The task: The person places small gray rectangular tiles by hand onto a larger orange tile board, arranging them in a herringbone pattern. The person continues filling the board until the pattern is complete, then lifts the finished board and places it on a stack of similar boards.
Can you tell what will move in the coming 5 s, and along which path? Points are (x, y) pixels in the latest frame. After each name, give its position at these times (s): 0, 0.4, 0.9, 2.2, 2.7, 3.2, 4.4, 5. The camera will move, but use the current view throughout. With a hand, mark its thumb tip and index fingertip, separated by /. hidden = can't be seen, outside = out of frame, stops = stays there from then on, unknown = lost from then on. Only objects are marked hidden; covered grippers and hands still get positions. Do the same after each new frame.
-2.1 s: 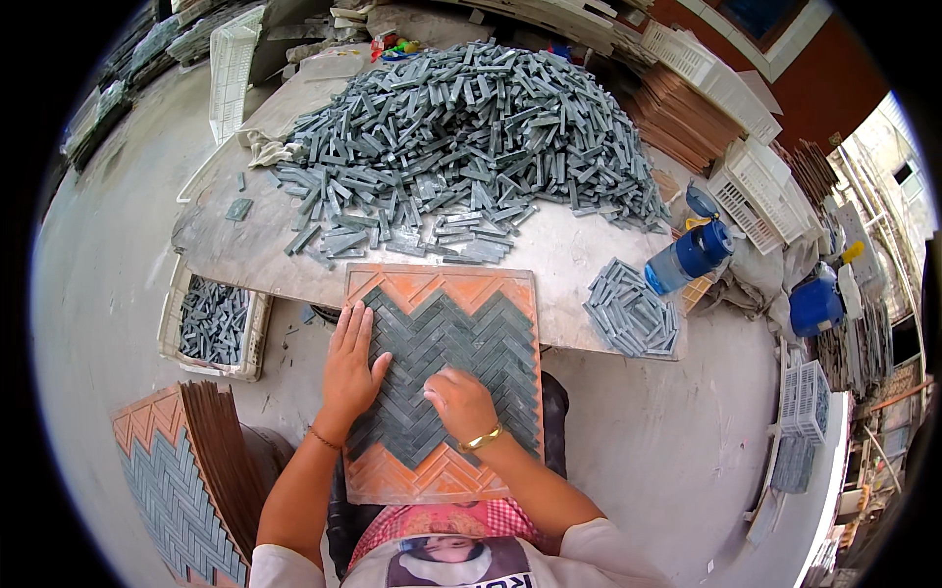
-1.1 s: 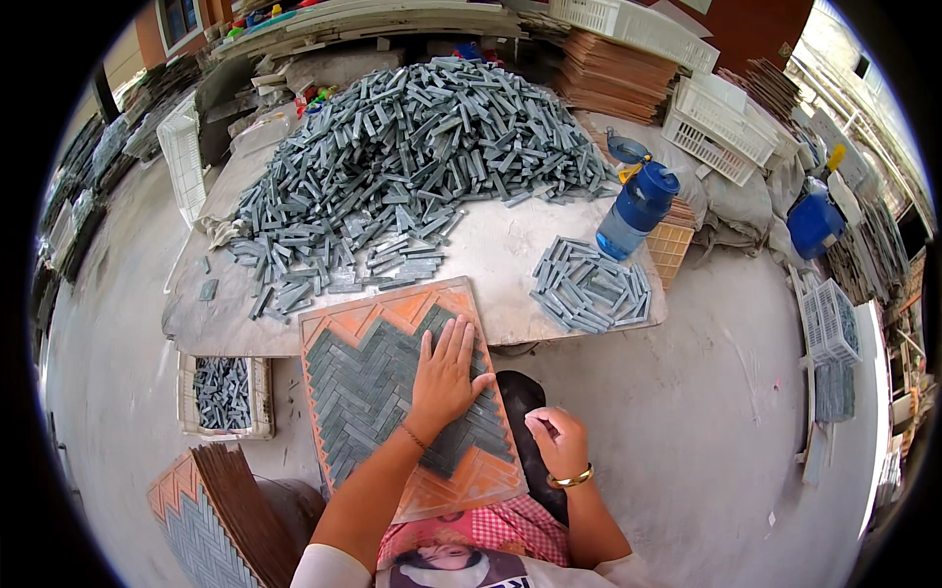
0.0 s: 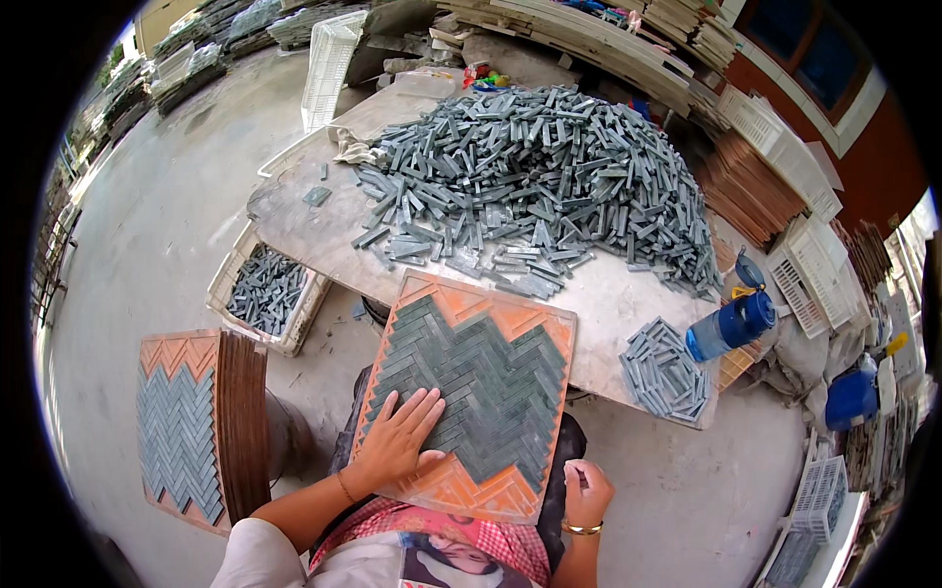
orange board with dark gray herringbone tiles: (465, 391) (471, 393) (466, 393) (467, 391) (463, 398) (407, 269) (406, 264) (419, 267)
left hand: (447, 455)/(440, 403) (403, 497)/(398, 450) (365, 427)/(366, 426) (365, 402)/(373, 415) (351, 428)/(366, 437) (310, 283)/(313, 309) (314, 281)/(315, 294) (326, 279)/(324, 294)
right hand: (569, 467)/(571, 465) (541, 469)/(547, 469) (561, 467)/(562, 471) (547, 471)/(565, 452) (552, 462)/(545, 455) (482, 330)/(504, 316) (498, 324)/(493, 320) (479, 439)/(478, 433)

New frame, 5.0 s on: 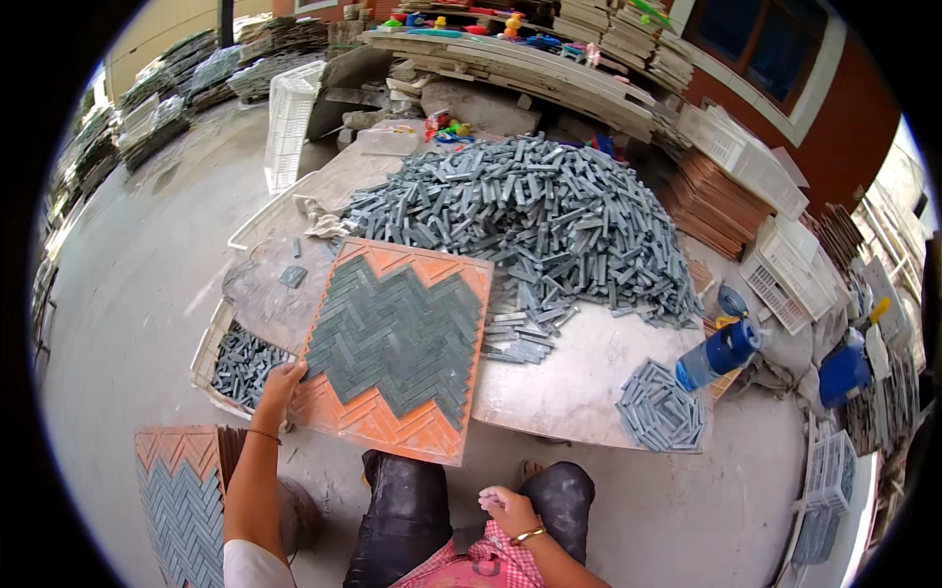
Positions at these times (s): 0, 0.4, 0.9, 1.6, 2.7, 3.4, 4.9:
left hand: (301, 365)/(302, 380) (281, 463)/(274, 444) (382, 541)/(356, 509) outside/(441, 582) (220, 436)/(209, 423) (210, 431)/(203, 425) (274, 437)/(269, 434)
right hand: (483, 500)/(481, 494) (455, 510)/(457, 502) (442, 514)/(442, 507) outside (533, 583)/(524, 576) (534, 575)/(527, 571) (548, 537)/(540, 535)

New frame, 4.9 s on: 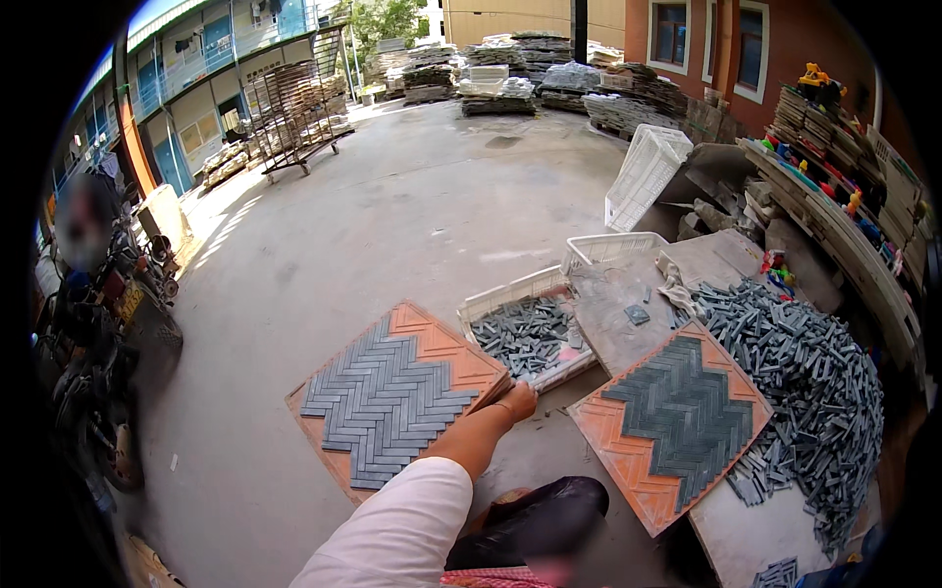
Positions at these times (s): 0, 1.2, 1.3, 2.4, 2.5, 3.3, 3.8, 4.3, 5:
left hand: (523, 403)/(521, 398) (431, 561)/(432, 549) (433, 568)/(439, 550) (343, 574)/(340, 575) (339, 578)/(336, 580) (423, 577)/(427, 567) outside/(574, 583) (583, 565)/(579, 561) (588, 560)/(579, 557)
right hand: outside outside outside outside outside outside outside/(570, 571) (580, 568)/(587, 553) (594, 576)/(598, 565)

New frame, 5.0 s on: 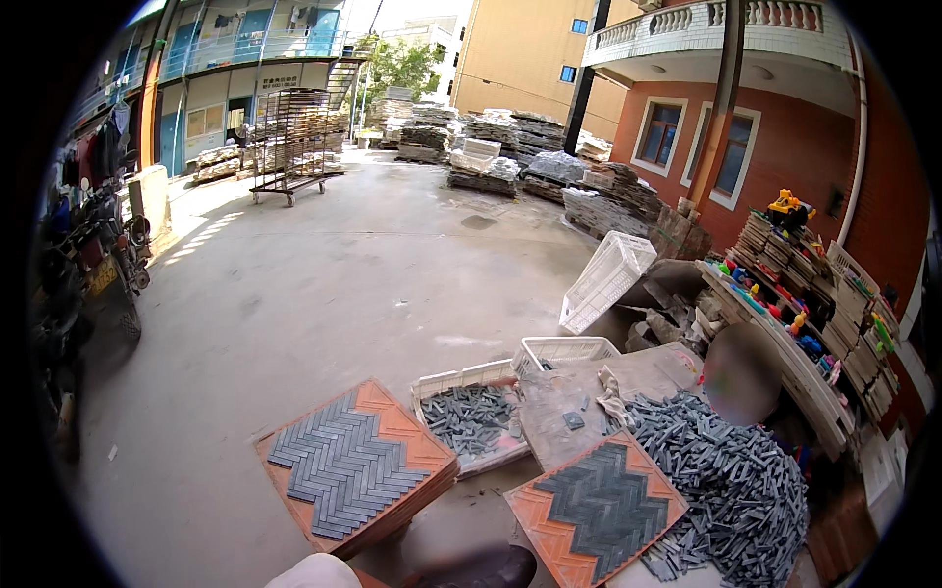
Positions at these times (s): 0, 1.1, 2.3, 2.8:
left hand: outside outside outside (360, 581)/(367, 584)

